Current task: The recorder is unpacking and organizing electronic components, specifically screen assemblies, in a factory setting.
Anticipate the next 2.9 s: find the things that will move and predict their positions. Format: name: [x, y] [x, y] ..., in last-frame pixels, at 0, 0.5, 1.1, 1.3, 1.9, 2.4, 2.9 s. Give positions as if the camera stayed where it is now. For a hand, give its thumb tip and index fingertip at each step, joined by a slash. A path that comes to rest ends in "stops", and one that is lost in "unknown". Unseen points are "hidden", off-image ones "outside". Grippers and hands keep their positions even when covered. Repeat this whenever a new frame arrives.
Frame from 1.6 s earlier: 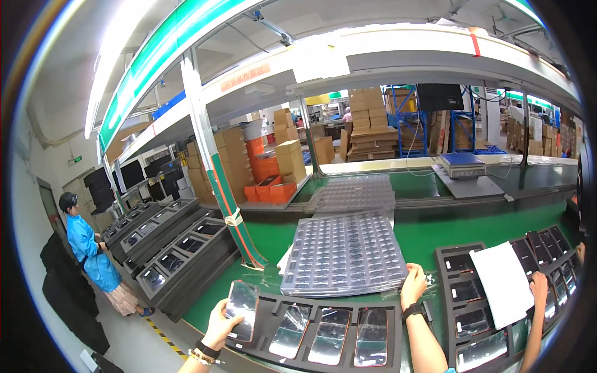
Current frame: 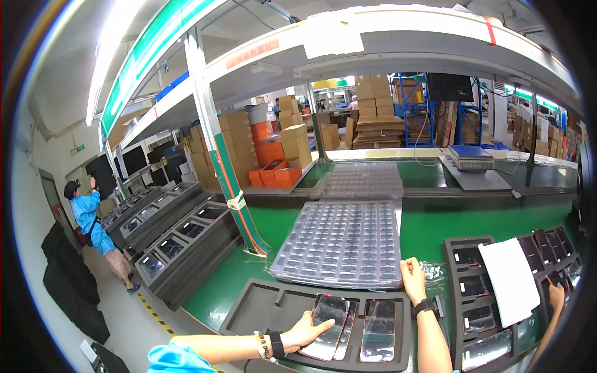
phone screen assembly: [326, 326] [339, 326] [351, 317] [376, 324] [367, 313] [344, 331] [357, 334]
left hand: [335, 320]/[321, 320] [349, 321]/[329, 315] [357, 307]/[358, 318] [382, 315]/[379, 324] [374, 316]/[363, 317] [335, 346]/[344, 323] [335, 346]/[359, 319]

